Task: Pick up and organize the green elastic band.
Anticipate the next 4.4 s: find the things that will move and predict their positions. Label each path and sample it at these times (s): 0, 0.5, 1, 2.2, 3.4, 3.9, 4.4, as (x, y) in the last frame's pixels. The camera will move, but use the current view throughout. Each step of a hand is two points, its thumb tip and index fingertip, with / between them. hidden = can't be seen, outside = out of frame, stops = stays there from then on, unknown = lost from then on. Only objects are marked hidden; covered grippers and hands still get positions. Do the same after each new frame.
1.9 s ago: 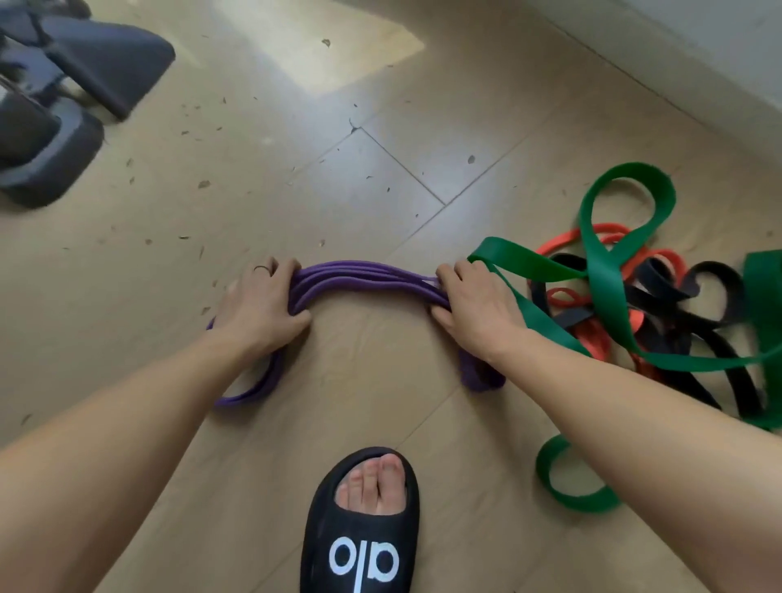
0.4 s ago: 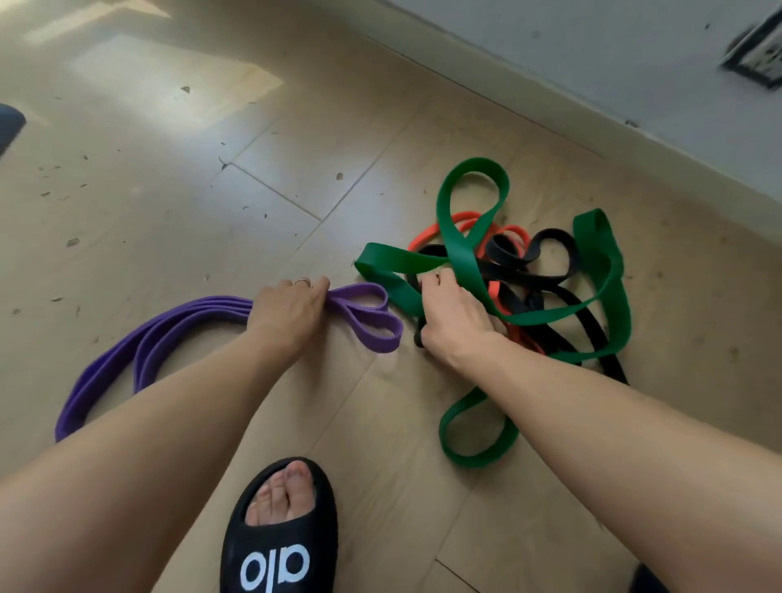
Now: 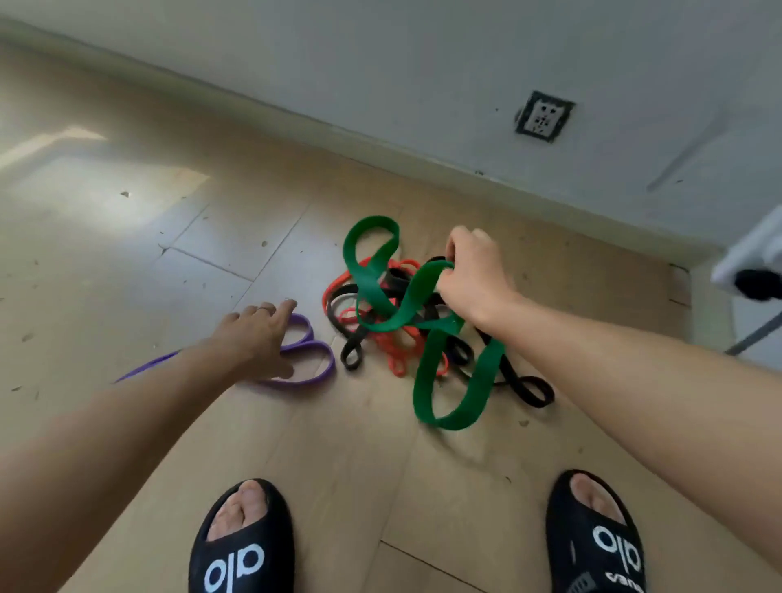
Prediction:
green elastic band: (418, 297) (731, 277) (756, 390) (708, 397) outside outside (724, 321)
left hand: (295, 372)/(291, 303) (777, 286)/(749, 142) outside (747, 276)/outside outside outside outside
right hand: (456, 274)/(450, 261) outside outside outside unknown

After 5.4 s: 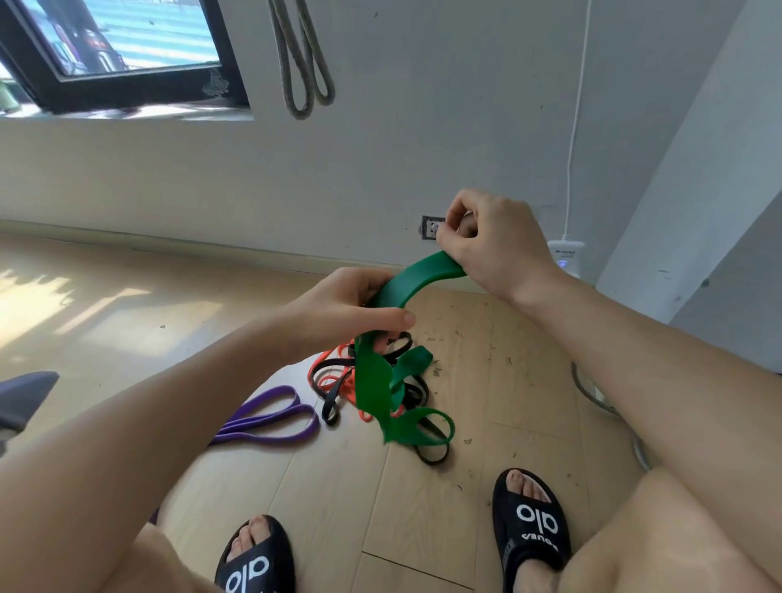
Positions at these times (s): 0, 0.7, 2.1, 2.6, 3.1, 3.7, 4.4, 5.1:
green elastic band: (389, 300) (379, 354) (374, 290) (406, 293) (390, 299) (365, 294) (333, 347) (370, 304)
left hand: (414, 321)/(415, 315) (416, 315)/(407, 313) (381, 328)/(389, 303) (365, 319)/(406, 280) (401, 328)/(401, 327) (360, 329)/(358, 336) (389, 304)/(404, 295) (398, 326)/(373, 326)
right hand: (438, 223)/(448, 232) (373, 241)/(381, 277) (425, 220)/(436, 234) (407, 203)/(418, 210) (423, 192)/(431, 200) (453, 204)/(456, 208) (345, 259)/(364, 263) (357, 280)/(383, 279)

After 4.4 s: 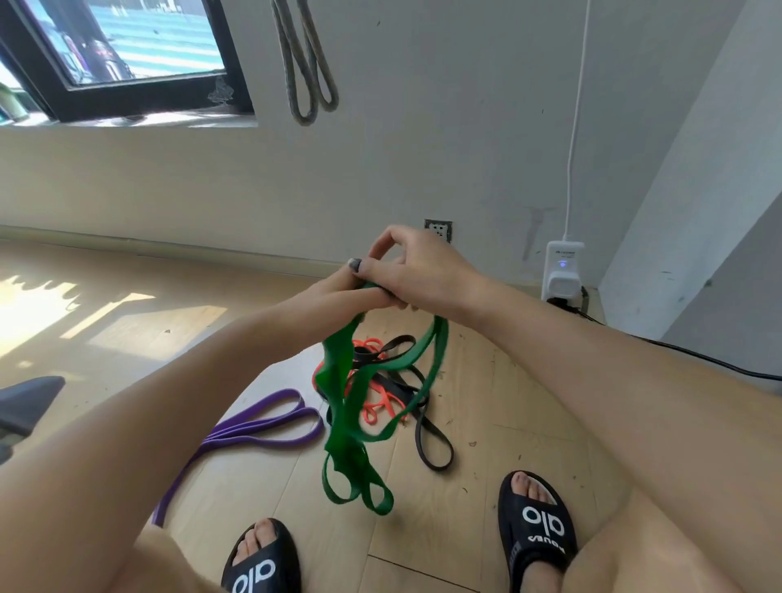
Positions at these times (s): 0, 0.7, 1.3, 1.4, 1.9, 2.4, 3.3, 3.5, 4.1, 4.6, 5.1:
green elastic band: (341, 348) (377, 306) (375, 323) (394, 323) (424, 305) (400, 302) (404, 295) (397, 310) (402, 301) (405, 281) (403, 297)
left hand: (395, 305)/(411, 296) (405, 327)/(380, 327) (419, 267)/(405, 295) (425, 280)/(405, 304) (432, 318)/(428, 302) (418, 269)/(412, 297) (405, 280)/(379, 296) (407, 291)/(395, 303) (396, 284)/(412, 312) (392, 291)/(382, 302) (398, 302)/(380, 294)
right hand: (352, 262)/(371, 265) (365, 282)/(389, 280) (400, 250)/(414, 266) (407, 240)/(426, 258) (423, 229)/(442, 248) (446, 204)/(456, 222) (441, 257)/(460, 291) (429, 248)/(427, 300) (409, 239)/(434, 265) (449, 209)/(471, 242) (406, 258)/(410, 301)

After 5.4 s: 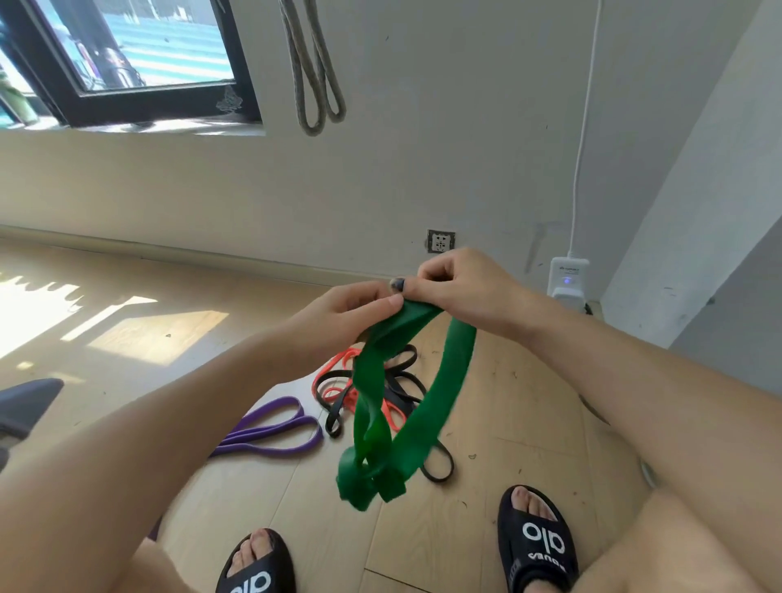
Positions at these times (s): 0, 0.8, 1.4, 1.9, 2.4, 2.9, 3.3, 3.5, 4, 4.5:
green elastic band: (397, 325) (406, 296) (401, 311) (403, 322) (380, 332) (424, 303) (403, 303) (408, 291) (434, 306) (446, 312)
left hand: (402, 300)/(400, 321) (400, 300)/(376, 312) (392, 312)/(373, 333) (401, 330)/(414, 328) (413, 351)/(402, 344) (371, 414)/(385, 349) (372, 386)/(372, 378) (347, 369)/(339, 373) (300, 395)/(314, 376) (260, 404)/(279, 405)
right hand: (392, 280)/(432, 307) (405, 243)/(447, 278) (408, 276)/(428, 309) (381, 281)/(425, 313) (381, 324)/(417, 342) (410, 275)/(436, 301) (411, 267)/(434, 298) (441, 260)/(460, 288) (477, 269)/(496, 293) (479, 273)/(494, 293)

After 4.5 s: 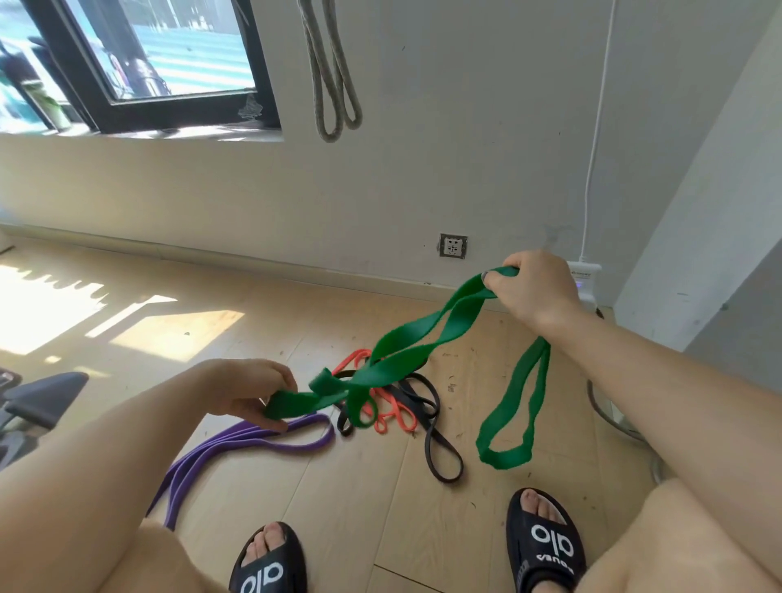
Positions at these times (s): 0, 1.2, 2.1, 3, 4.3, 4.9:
green elastic band: (458, 313) (434, 315) (442, 321) (422, 319) (422, 329) (418, 301)
left hand: (277, 398)/(296, 400) (260, 350)/(254, 331) (281, 414)/(292, 390) (334, 418)/(337, 388) (416, 328)/(412, 345) (409, 322)/(396, 331)
right hand: (491, 275)/(505, 295) (488, 295)/(508, 305) (483, 283)/(500, 300) (417, 294)/(443, 314) (398, 304)/(440, 332) (417, 271)/(453, 306)

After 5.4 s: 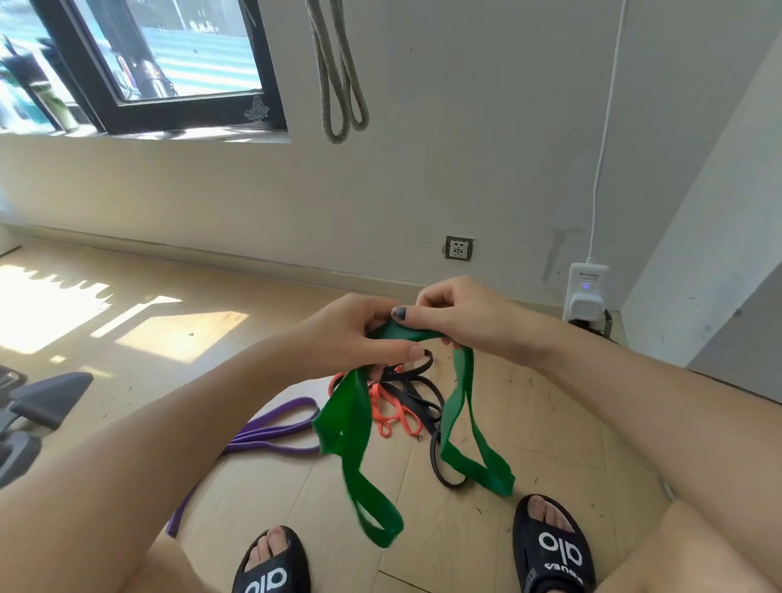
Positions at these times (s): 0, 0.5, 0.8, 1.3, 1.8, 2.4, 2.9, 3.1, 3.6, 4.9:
green elastic band: (415, 333) (425, 325) (407, 321) (438, 327) (439, 317) (433, 325) (426, 321) (429, 318) (433, 314) (425, 319)
left hand: (421, 349)/(415, 343) (418, 347)/(399, 350) (411, 346)/(410, 337) (419, 343)/(410, 347) (419, 345)/(403, 354) (352, 403)/(372, 383) (335, 340)/(332, 341) (337, 337)/(340, 346) (324, 379)/(327, 340) (304, 417)/(299, 381)
right hand: (389, 309)/(420, 334) (408, 292)/(433, 331) (392, 293)/(412, 323) (400, 292)/(414, 332) (413, 289)/(443, 317) (411, 314)/(434, 329) (429, 308)/(447, 325) (433, 308)/(453, 323) (442, 300)/(453, 319) (430, 305)/(447, 320)

